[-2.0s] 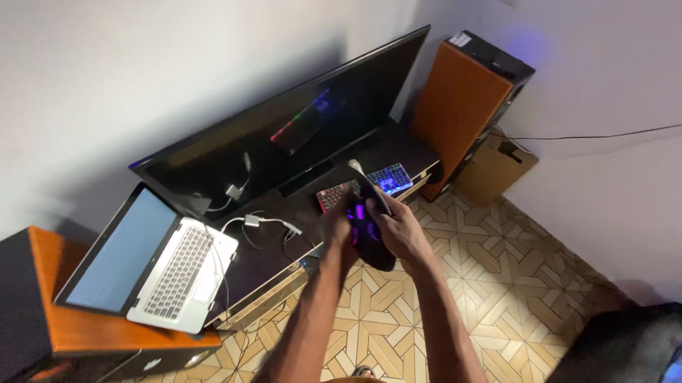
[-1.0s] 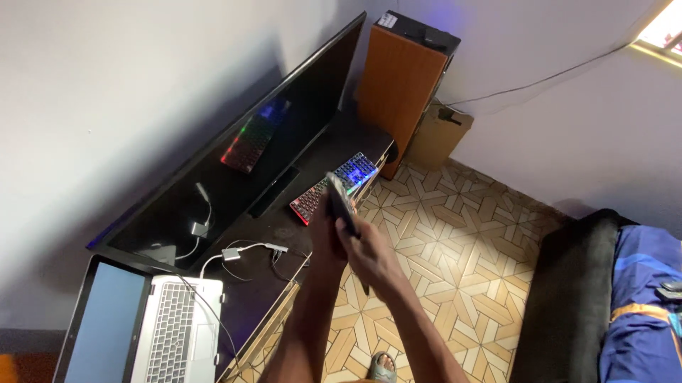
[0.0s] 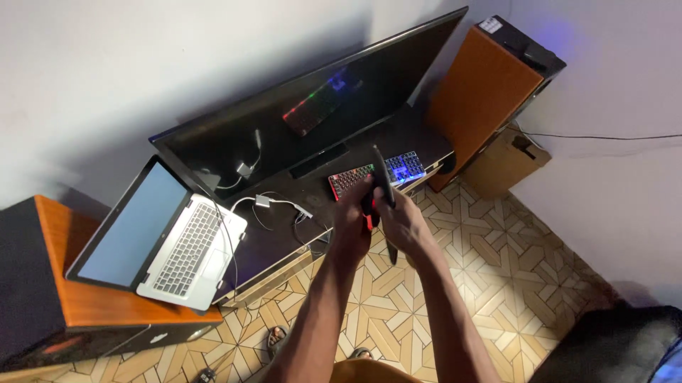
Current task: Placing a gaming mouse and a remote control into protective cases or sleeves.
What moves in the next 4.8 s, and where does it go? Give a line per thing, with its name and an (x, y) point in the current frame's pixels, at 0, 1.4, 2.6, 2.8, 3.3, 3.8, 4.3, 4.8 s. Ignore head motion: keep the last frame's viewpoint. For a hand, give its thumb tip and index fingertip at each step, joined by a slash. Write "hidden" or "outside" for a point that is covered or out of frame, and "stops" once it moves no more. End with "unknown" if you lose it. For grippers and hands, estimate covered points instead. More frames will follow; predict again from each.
black LED gaming mouse: (370, 211) (347, 237) (368, 301) (371, 306) (326, 309) (305, 285) (287, 281) (319, 253)
camouflage mouse pad with black underside: (385, 197) (407, 249) (381, 309) (375, 308) (338, 280) (327, 250) (327, 226) (345, 199)
left hand: (369, 182)/(385, 183) (336, 202)/(363, 204) (397, 275)/(377, 268) (397, 288)/(381, 277) (346, 271)/(337, 272) (327, 250)/(323, 248) (337, 231)/(335, 238) (354, 200)/(352, 210)
right hand: (376, 189)/(373, 196) (428, 233)/(420, 234) (394, 254)/(379, 261) (386, 264)/(377, 265) (355, 252)/(345, 252) (340, 232)/(336, 236) (348, 213)/(339, 213) (362, 178)/(356, 181)

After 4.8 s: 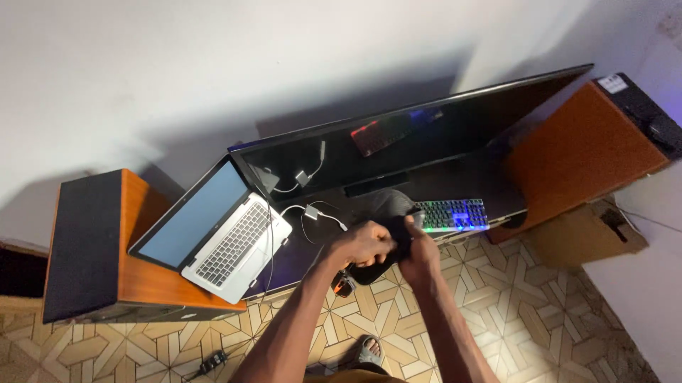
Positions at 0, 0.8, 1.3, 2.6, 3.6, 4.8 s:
black LED gaming mouse: (342, 284) (357, 282) (370, 271) (321, 291) (328, 299) (361, 305)
camouflage mouse pad with black underside: (384, 234) (386, 230) (397, 221) (357, 255) (389, 273) (424, 247)
left hand: (393, 240)/(388, 248) (401, 218)/(392, 232) (403, 222)/(396, 231) (362, 245)/(364, 247) (404, 266)/(394, 273) (420, 261)/(417, 269)
right hand: (408, 217)/(401, 218) (403, 204)/(393, 207) (410, 199)/(400, 200) (380, 222)/(373, 224) (421, 243)/(406, 244) (447, 214)/(440, 215)

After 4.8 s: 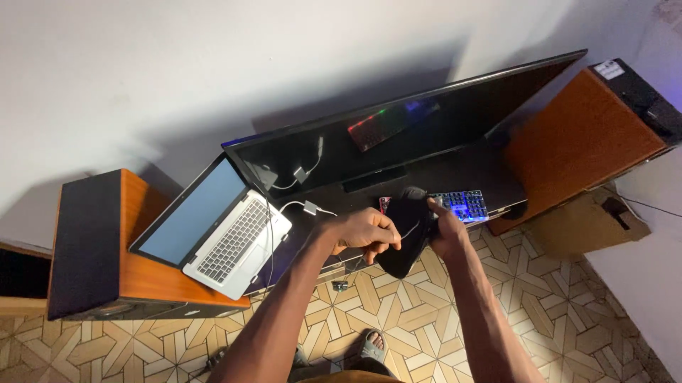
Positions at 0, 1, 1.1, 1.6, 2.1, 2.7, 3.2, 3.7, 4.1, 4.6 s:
black LED gaming mouse: (340, 285) hidden hidden (306, 274) (330, 283) (334, 289) (356, 303) (447, 370) outside outside
camouflage mouse pad with black underside: (407, 232) (393, 294) (394, 290) (383, 260) (353, 262) (383, 244) (411, 331) (506, 375) (513, 379) (452, 366)
left hand: (396, 241)/(394, 250) (361, 193)/(370, 189) (357, 222)/(358, 210) (328, 302)/(331, 242) (327, 277)/(336, 270) (336, 263)/(341, 267) (371, 260)/(382, 268) (481, 345)/(477, 344) (491, 363)/(488, 361) (442, 356)/(439, 314)
right hand: (429, 199)/(423, 200) (370, 257)/(383, 247) (372, 245)/(371, 241) (378, 191)/(366, 201) (362, 179)/(346, 189) (402, 181)/(386, 188) (454, 287)/(428, 293) (563, 382)/(524, 372) (541, 371)/(520, 367) (461, 353)/(454, 349)

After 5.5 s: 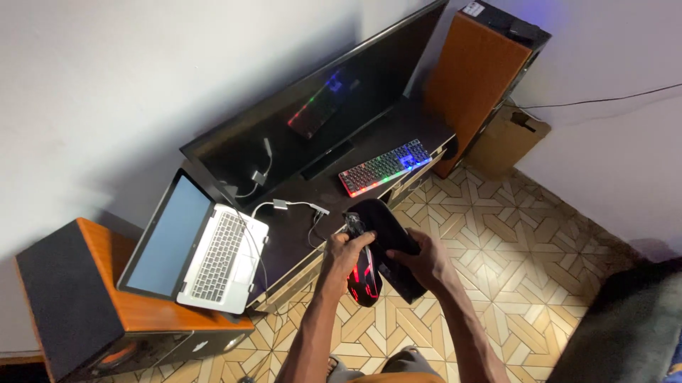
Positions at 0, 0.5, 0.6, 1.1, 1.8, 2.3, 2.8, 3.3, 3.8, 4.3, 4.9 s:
black LED gaming mouse: (363, 277) (366, 278) (375, 279) (410, 254) (439, 260) (423, 269) (413, 292) (423, 296) (445, 260) (462, 241) (447, 256)
camouflage mouse pad with black underside: (388, 248) (389, 239) (394, 239) (414, 219) (440, 222) (422, 231) (413, 255) (431, 263) (448, 229) (458, 211) (463, 234)
left hand: (372, 233)/(362, 246) (374, 238)/(369, 248) (383, 235)/(374, 246) (398, 213)/(382, 224) (440, 215)/(426, 215) (416, 226)/(408, 231) (403, 248)/(400, 251) (425, 252)/(405, 251) (439, 220)/(417, 222) (446, 198)/(438, 210) (445, 211)/(427, 210)
right hand: (389, 252)/(394, 237) (401, 237)/(403, 235) (407, 232)/(408, 221) (428, 221)/(418, 204) (444, 219)/(431, 206) (432, 233)/(422, 230) (412, 255)/(403, 229) (433, 256)/(424, 249) (451, 215)/(441, 213) (458, 204)/(438, 194) (457, 222)/(438, 215)

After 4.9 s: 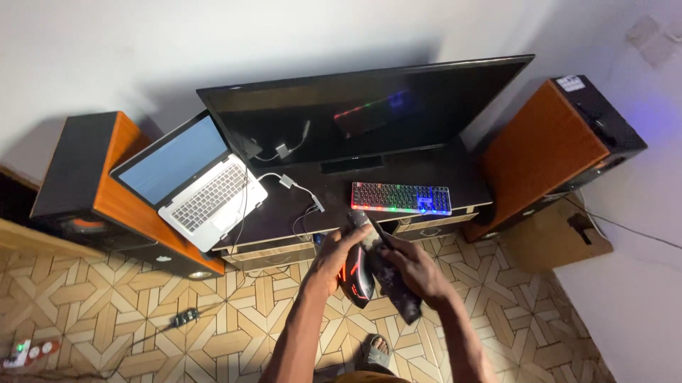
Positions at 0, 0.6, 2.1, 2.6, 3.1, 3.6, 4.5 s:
black LED gaming mouse: (356, 277) (335, 264) (386, 219) (406, 225) (412, 219) (408, 218) (418, 239)
camouflage mouse pad with black underside: (385, 266) (380, 259) (484, 210) (511, 204) (525, 209) (496, 193) (533, 211)
left hand: (372, 233)/(369, 230) (339, 217)/(352, 220) (411, 234)/(400, 225) (422, 248)/(409, 228) (437, 243)/(419, 222) (432, 240)/(404, 210) (416, 203)/(423, 228)
right hand: (383, 252)/(377, 239) (365, 276)/(381, 214) (441, 220)/(442, 196) (447, 220)/(445, 213) (456, 215)/(459, 211) (449, 208)/(451, 211) (467, 226)/(466, 225)

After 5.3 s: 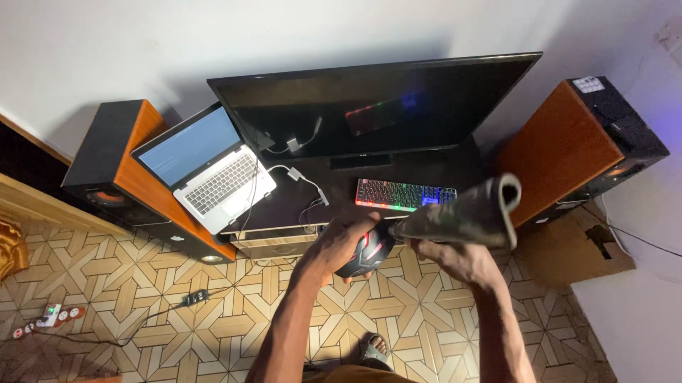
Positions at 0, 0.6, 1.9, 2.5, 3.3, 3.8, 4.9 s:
black LED gaming mouse: (365, 250) (384, 251) (385, 237) (380, 229) (288, 223) (284, 217) (326, 173)
camouflage mouse pad with black underside: (460, 218) (501, 262) (490, 230) (484, 214) (385, 182) (353, 213) (367, 185)
left hand: (378, 214)/(381, 238) (403, 220)/(408, 231) (401, 204)/(402, 214) (392, 194)/(396, 211) (288, 187)/(301, 214) (278, 183)/(299, 204) (321, 180)/(333, 162)
right hand: (424, 243)/(424, 224) (435, 251)/(430, 238) (439, 223)/(430, 219) (423, 220)/(417, 212) (341, 209)/(333, 207) (298, 219)/(304, 212) (350, 201)/(356, 208)

